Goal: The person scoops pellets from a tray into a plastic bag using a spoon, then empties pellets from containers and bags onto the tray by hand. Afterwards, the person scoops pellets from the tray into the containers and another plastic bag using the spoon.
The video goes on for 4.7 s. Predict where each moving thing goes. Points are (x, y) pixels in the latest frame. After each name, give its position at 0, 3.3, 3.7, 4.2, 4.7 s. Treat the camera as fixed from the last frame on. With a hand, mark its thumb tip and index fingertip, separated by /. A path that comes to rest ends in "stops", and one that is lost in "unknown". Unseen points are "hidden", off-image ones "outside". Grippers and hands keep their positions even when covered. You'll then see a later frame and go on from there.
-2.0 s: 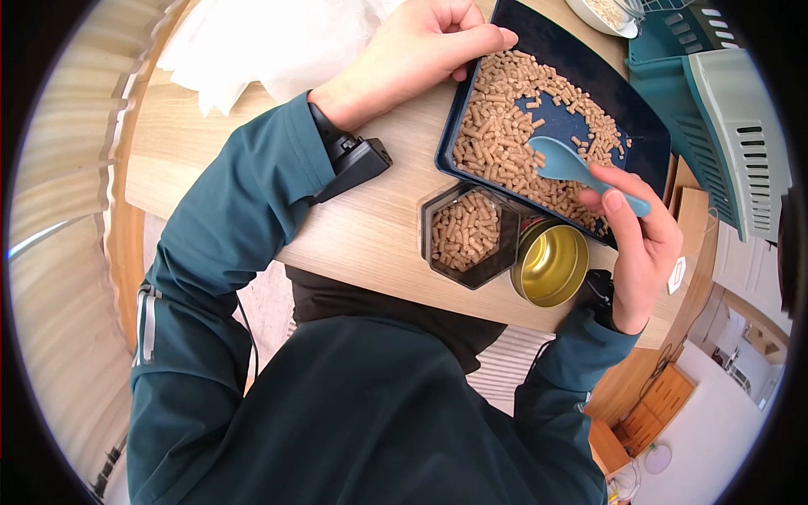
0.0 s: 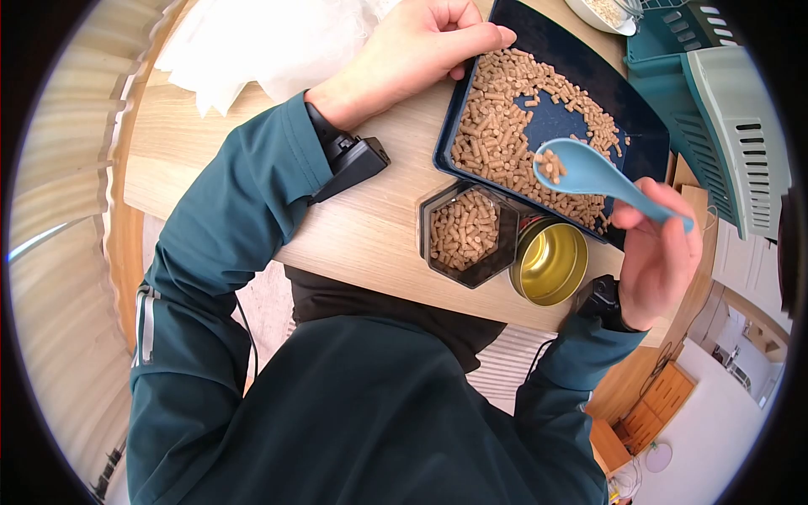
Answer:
light blue plastic spoon: (609, 181) (598, 168) (598, 139) (575, 170) (581, 173)
right hand: (676, 207)/(645, 168) (684, 214)/(646, 172) (635, 180)/(619, 148) (621, 196)/(603, 168) (654, 192)/(614, 168)

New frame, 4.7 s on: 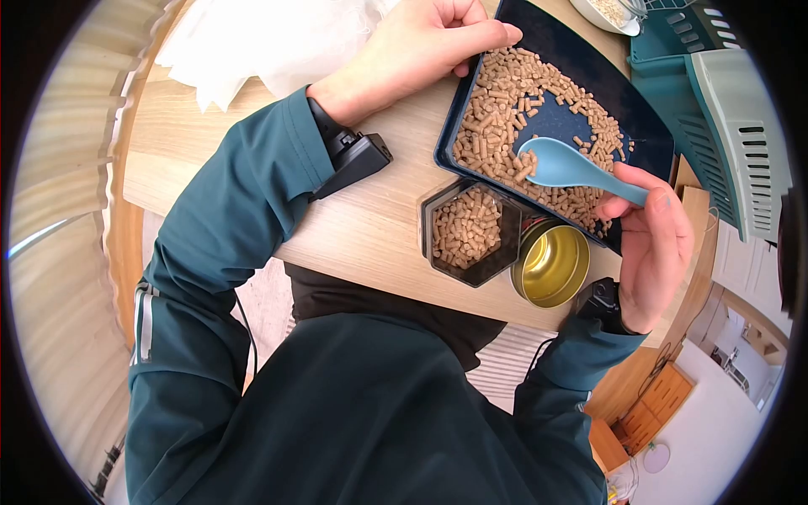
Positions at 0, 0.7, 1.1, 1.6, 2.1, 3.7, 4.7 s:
light blue plastic spoon: (586, 173) (596, 133) (574, 165) (587, 178) (601, 148) (595, 140) (599, 210)
right hand: (659, 193)/(618, 168) (617, 173)/(610, 141) (609, 202)/(595, 168) (665, 194)/(622, 166) (680, 223)/(644, 171) (637, 181)/(623, 150) (688, 273)/(643, 217)

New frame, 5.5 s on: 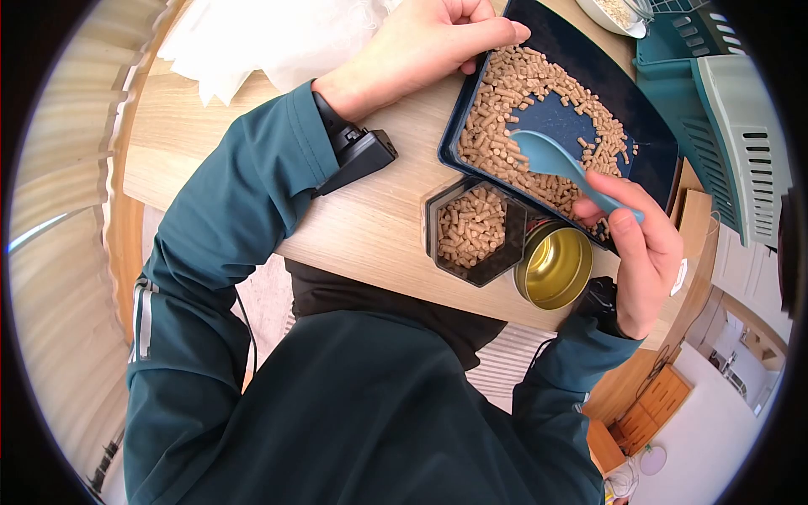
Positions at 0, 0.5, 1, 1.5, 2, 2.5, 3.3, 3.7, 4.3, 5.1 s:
light blue plastic spoon: (572, 168) (583, 174) (597, 172) (600, 142) (573, 169) (584, 178) (593, 220) (598, 210) (652, 198) (590, 73)
right hand: (613, 214)/(597, 177) (652, 202)/(614, 173) (681, 203)/(636, 168) (661, 195)/(635, 156) (614, 214)/(597, 179) (662, 203)/(620, 172) (680, 294)/(631, 238) (687, 253)/(642, 210) (664, 191)/(662, 189) (614, 95)/(607, 78)

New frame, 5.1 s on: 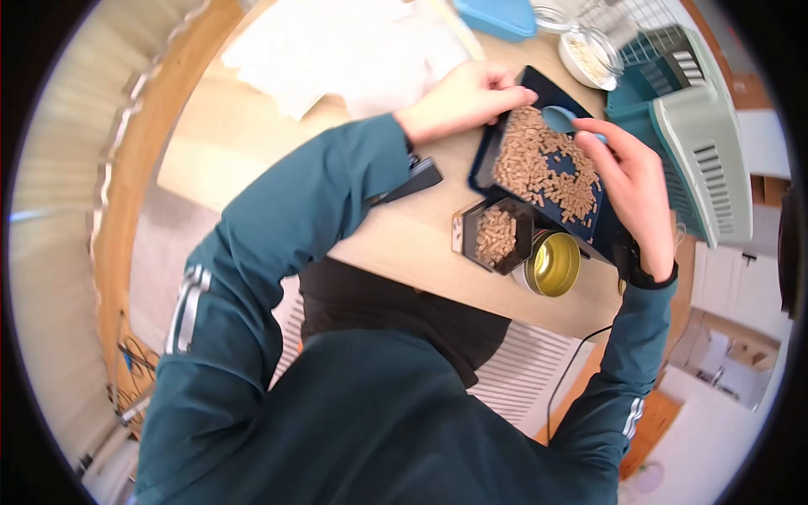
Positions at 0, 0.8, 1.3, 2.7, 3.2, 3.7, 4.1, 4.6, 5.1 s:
light blue plastic spoon: (573, 124) (603, 175) (595, 175) (588, 175) (606, 207) (582, 162) (586, 176) (604, 205) (575, 179)
right hand: (588, 137)/(584, 126) (613, 174)/(601, 173) (613, 178)/(596, 175) (609, 181)/(592, 172) (633, 228)/(617, 214) (587, 191)/(583, 169) (610, 184)/(590, 173) (635, 231)/(618, 213) (586, 201)/(578, 184)

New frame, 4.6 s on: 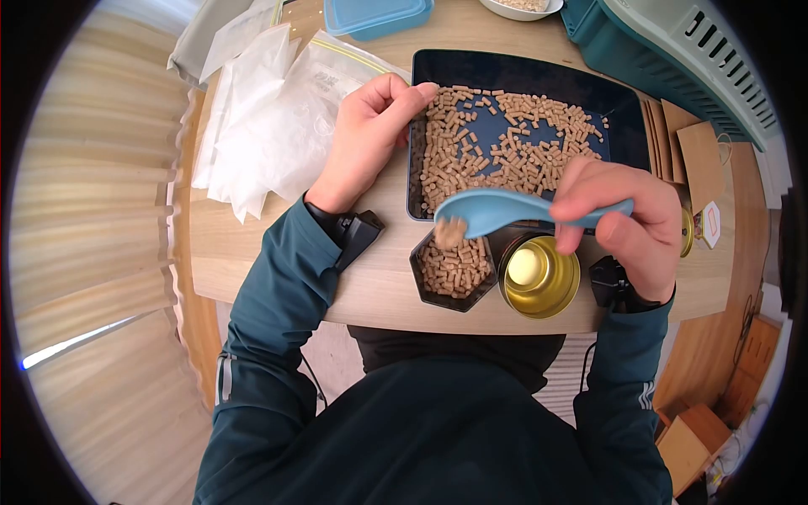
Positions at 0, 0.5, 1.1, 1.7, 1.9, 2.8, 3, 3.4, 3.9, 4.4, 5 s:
light blue plastic spoon: (530, 208) (510, 170) (528, 165) (519, 142) (507, 161) (518, 218) (519, 224) (523, 238) (521, 144) (507, 173) (514, 170)
right hand: (600, 226)/(561, 210) (537, 194)/(521, 172) (577, 153)/(543, 149) (549, 174)/(532, 148) (534, 197)/(517, 173) (584, 238)/(543, 215) (580, 246)/(545, 221) (576, 267)/(545, 242) (543, 177)/(529, 151) (541, 203)/(518, 180) (562, 172)/(531, 162)

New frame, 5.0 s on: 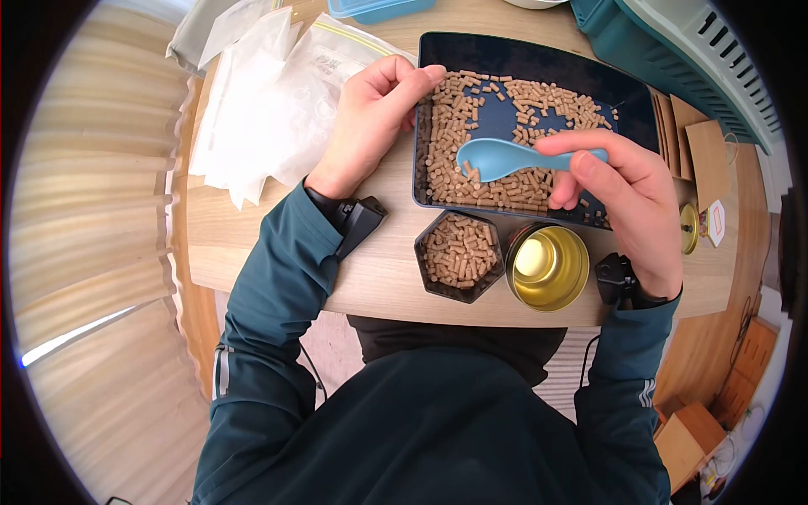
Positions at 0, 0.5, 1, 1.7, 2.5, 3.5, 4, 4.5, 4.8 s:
light blue plastic spoon: (528, 157) (529, 195) (518, 143) (534, 136) (550, 165) (572, 160) (560, 169) (593, 146) (622, 224)
right hand: (577, 160)/(545, 149) (602, 217)/(568, 190) (547, 186)/(529, 160) (586, 152)/(555, 133) (612, 175)/(580, 153) (597, 153)/(579, 146) (592, 160)/(571, 154) (660, 128)/(616, 122) (710, 226)/(654, 207)

